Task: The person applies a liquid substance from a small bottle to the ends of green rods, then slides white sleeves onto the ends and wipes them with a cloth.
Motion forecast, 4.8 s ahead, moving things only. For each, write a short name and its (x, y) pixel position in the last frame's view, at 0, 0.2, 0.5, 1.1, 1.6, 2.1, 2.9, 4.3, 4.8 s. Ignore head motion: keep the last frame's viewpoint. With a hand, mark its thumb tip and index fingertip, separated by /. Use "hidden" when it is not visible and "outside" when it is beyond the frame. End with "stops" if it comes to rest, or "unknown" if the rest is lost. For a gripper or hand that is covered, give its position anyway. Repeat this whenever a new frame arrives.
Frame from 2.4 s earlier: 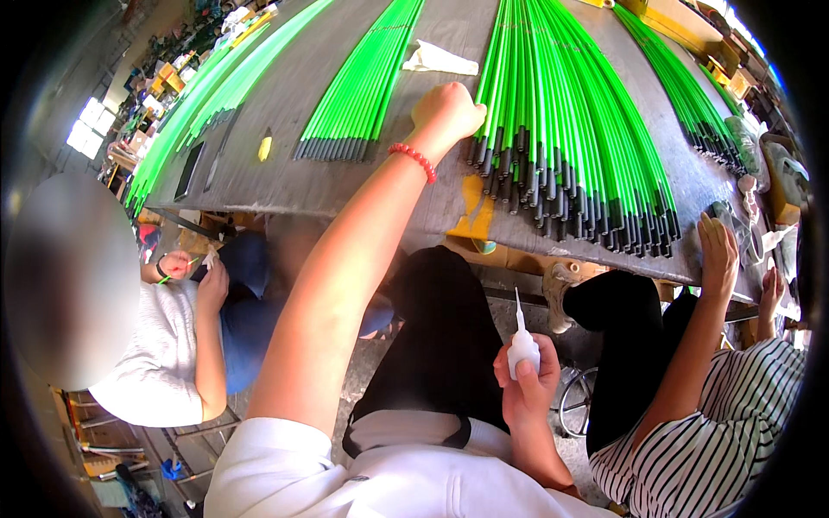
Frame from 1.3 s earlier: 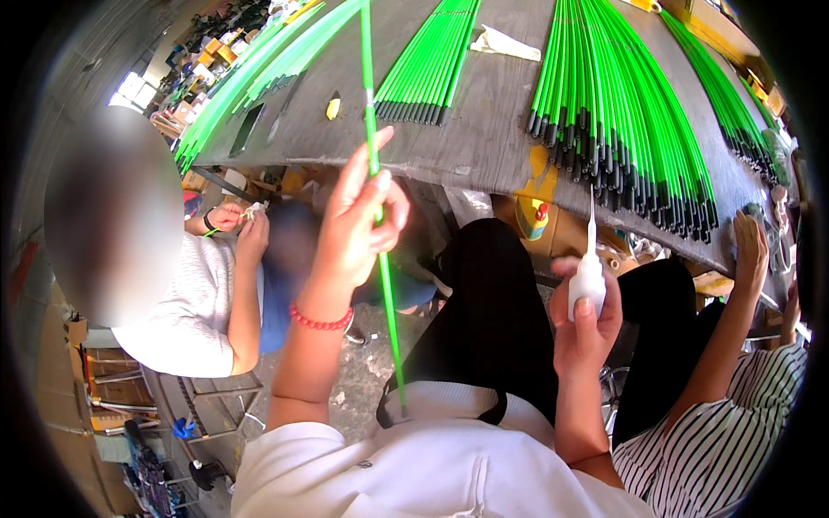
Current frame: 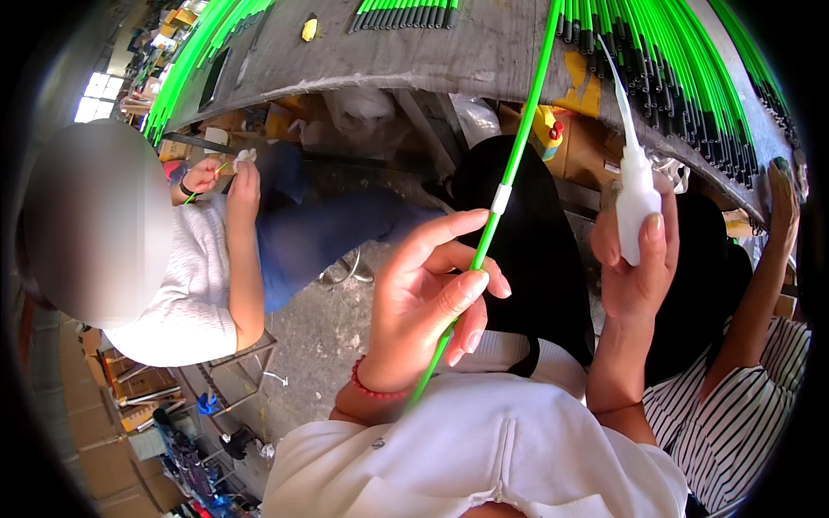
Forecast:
white glue bottle with long nozzle: (636, 197) (661, 235) (685, 264) (675, 310) (667, 311) (663, 308) (664, 306) (593, 220) (583, 233)
green rod with silvery sleeve: (501, 198) (514, 199) (518, 195) (526, 186) (530, 189) (532, 190) (536, 192) (552, 247) (543, 257)
left hand: (476, 275)/(477, 217) (488, 277)/(489, 217) (494, 278)/(491, 209) (507, 275)/(481, 258) (508, 278)/(482, 262) (508, 278)/(486, 262) (497, 267)/(508, 272) (498, 303)/(516, 318) (498, 308)/(507, 325)
right hand: (662, 210)/(632, 165) (684, 262)/(665, 212) (703, 300)/(693, 244) (671, 358)/(707, 294) (661, 354)/(700, 293) (658, 346)/(696, 291) (660, 346)/(693, 287) (572, 242)/(548, 232) (550, 259)/(546, 248)

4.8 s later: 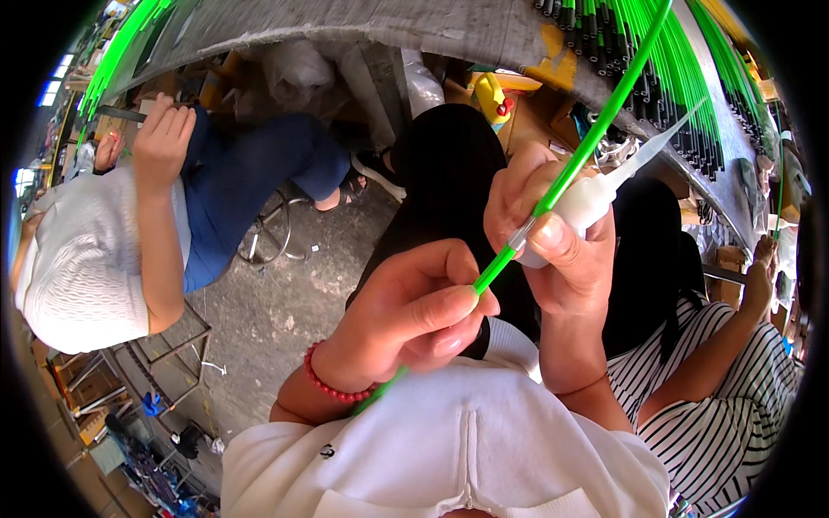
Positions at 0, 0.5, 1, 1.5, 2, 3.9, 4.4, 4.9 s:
white glue bottle with long nozzle: (580, 207) (567, 211) (577, 215) (555, 204) (607, 120) outside stops
green rod with silvery sleeve: (522, 233) (509, 230) (510, 249) (498, 229) (439, 193) (278, 69) (381, 88) (429, 117)
crumpled cream cloth: hidden hidden hidden hidden hidden outside (342, 70) (374, 105)
left hand: (468, 294)/(475, 312) (471, 288)/(468, 300) (457, 285)/(475, 322) (469, 273)/(467, 295) (395, 250)/(418, 271) (273, 142)/(266, 138) (380, 179)/(334, 167) (402, 214)/(408, 213)
right hand: (536, 236)/(525, 223) (491, 223)/(514, 228) (521, 263)/(494, 238) (492, 226)/(502, 227) (575, 79)/(562, 79) outside (393, 127)/(405, 104) (430, 144)/(470, 140)

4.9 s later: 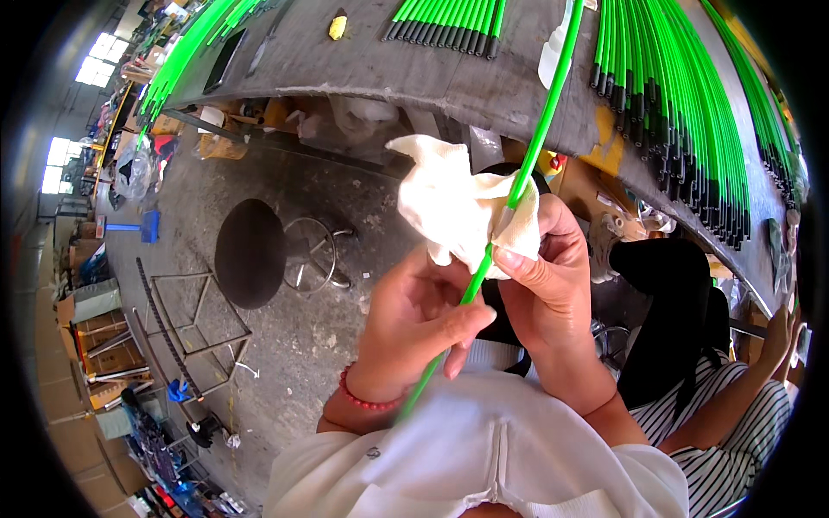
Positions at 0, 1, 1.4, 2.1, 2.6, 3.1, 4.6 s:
green rod with silvery sleeve: (504, 220) (497, 245) (501, 239) (523, 245) (761, 204) outside outside
crumpled cream cloth: (464, 207) (483, 242) (491, 259) (490, 255) (710, 170) (434, 261) (447, 252)
left hand: (477, 293)/(479, 288) (442, 310)/(471, 321) (457, 311)/(467, 319) (478, 316)/(484, 327) (438, 382)/(457, 365) (357, 95)/(355, 48) (435, 44)/(440, 25)
right hand: (504, 248)/(532, 242) (526, 238)/(521, 216) (538, 276)/(532, 261) (529, 275)/(545, 261) (749, 244)/(754, 184) (437, 257)/(444, 254) (448, 248)/(452, 243)

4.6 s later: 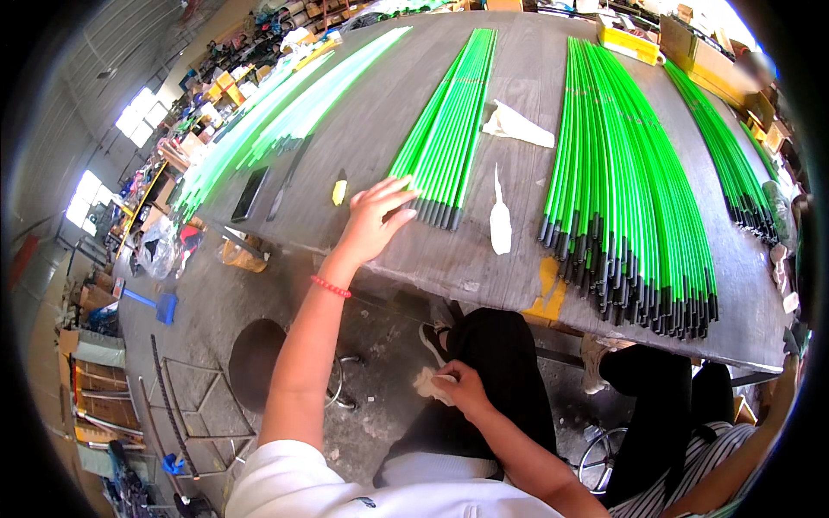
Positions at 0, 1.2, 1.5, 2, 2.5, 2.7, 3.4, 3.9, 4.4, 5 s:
white glue bottle with long nozzle: (500, 223) (500, 223) (500, 223) (500, 223) (500, 223) (500, 223) (500, 223) (500, 223) (514, 228) (621, 358)
green rod with silvery sleeve: hidden hidden hidden hidden (638, 167) (464, 206) (389, 345) (393, 372) (412, 392) (429, 392)
crumpled cream cloth: (434, 385) (595, 375) (641, 347) hidden hidden hidden hidden hidden hidden (553, 416)
left hand: (413, 214)/(418, 194) (385, 195)/(388, 190) (382, 194)/(385, 190) (374, 194)/(380, 193) (402, 308)/(405, 254) (413, 335)/(411, 225) (366, 390)/(380, 353) (374, 418)/(377, 382) (392, 424)/(395, 392) (403, 429)/(415, 398)
right hand: (435, 381)/(439, 377) (636, 358)/(622, 371) (688, 319)/(680, 321) (658, 258)/(671, 268) (598, 363)/(606, 368) (413, 437)/(434, 424) (459, 378)/(469, 366) (486, 249)/(517, 214) (505, 237)/(533, 220) (648, 371)/(618, 346)

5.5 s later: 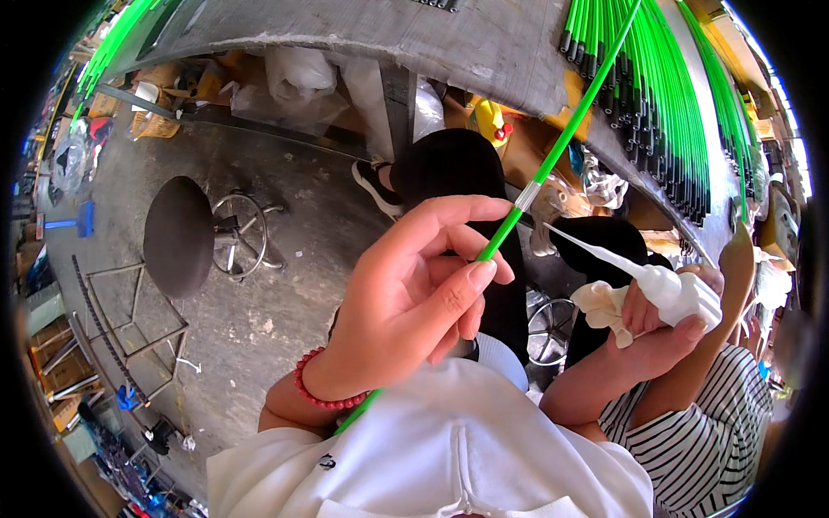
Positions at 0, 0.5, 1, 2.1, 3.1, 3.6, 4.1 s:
white glue bottle with long nozzle: (671, 291) (668, 326) (661, 323) (657, 327) (651, 330) (652, 327) (636, 144)
green rod with silvery sleeve: (527, 197) (534, 196) hidden (524, 202) (518, 204) (519, 201) (433, 161)
crumpled cream cloth: (604, 308) (614, 313) (607, 309) (605, 310) (599, 309) (597, 307) (562, 240)
left hand: (487, 268)/(495, 210) (505, 274)/(483, 245) unknown
right hand: (702, 325)/(697, 268) (684, 359)/(700, 305) (679, 346)/(692, 303) (670, 363)/(691, 320) (658, 376)/(693, 332) (685, 357)/(680, 324) (634, 157)/(617, 119)

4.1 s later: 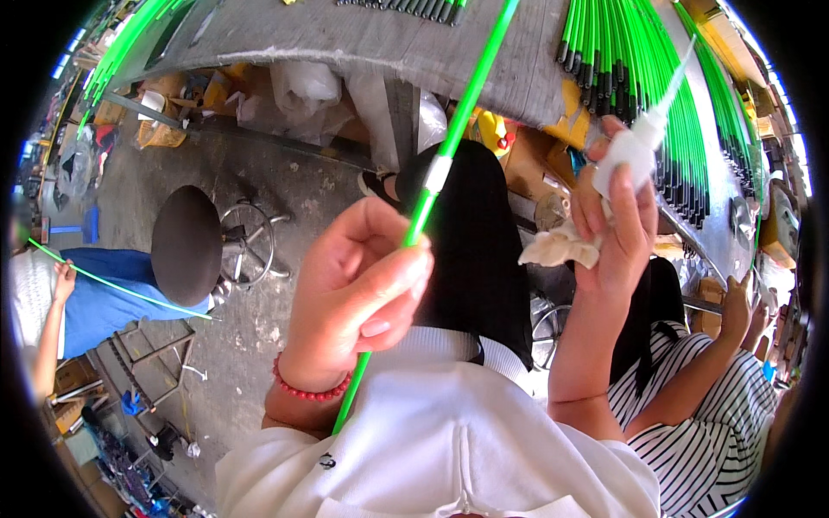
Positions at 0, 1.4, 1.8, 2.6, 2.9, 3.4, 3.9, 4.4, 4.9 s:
white glue bottle with long nozzle: (631, 152) (536, 61) (536, 61) (536, 61) (536, 61) (536, 61) hidden hidden hidden
green rod with silvery sleeve: (438, 174) (498, 267) (523, 264) (496, 277) (512, 287) (509, 297) (447, 226) (455, 186) (451, 189)
crumpled cream cloth: (562, 246) (503, 346) (515, 334) (488, 338) (495, 334) (482, 323) (472, 305) (497, 278) (484, 319)
left hand: (417, 254)/(407, 250) (435, 332)/(459, 333) (446, 354)/(462, 346) (440, 342)/(445, 356) (442, 343)/(461, 363) (443, 356)/(454, 369) (424, 287)/(422, 302) (468, 312)/(434, 265) (443, 321)/(427, 278)
right hand: (629, 163)/(613, 127) (536, 239)/(469, 246) (551, 246)/(508, 242) (516, 265)/(483, 271) (536, 276)/(487, 276) (525, 307)/(483, 296) (450, 205)/(432, 222) (545, 183)/(507, 184) (497, 320)/(510, 305)

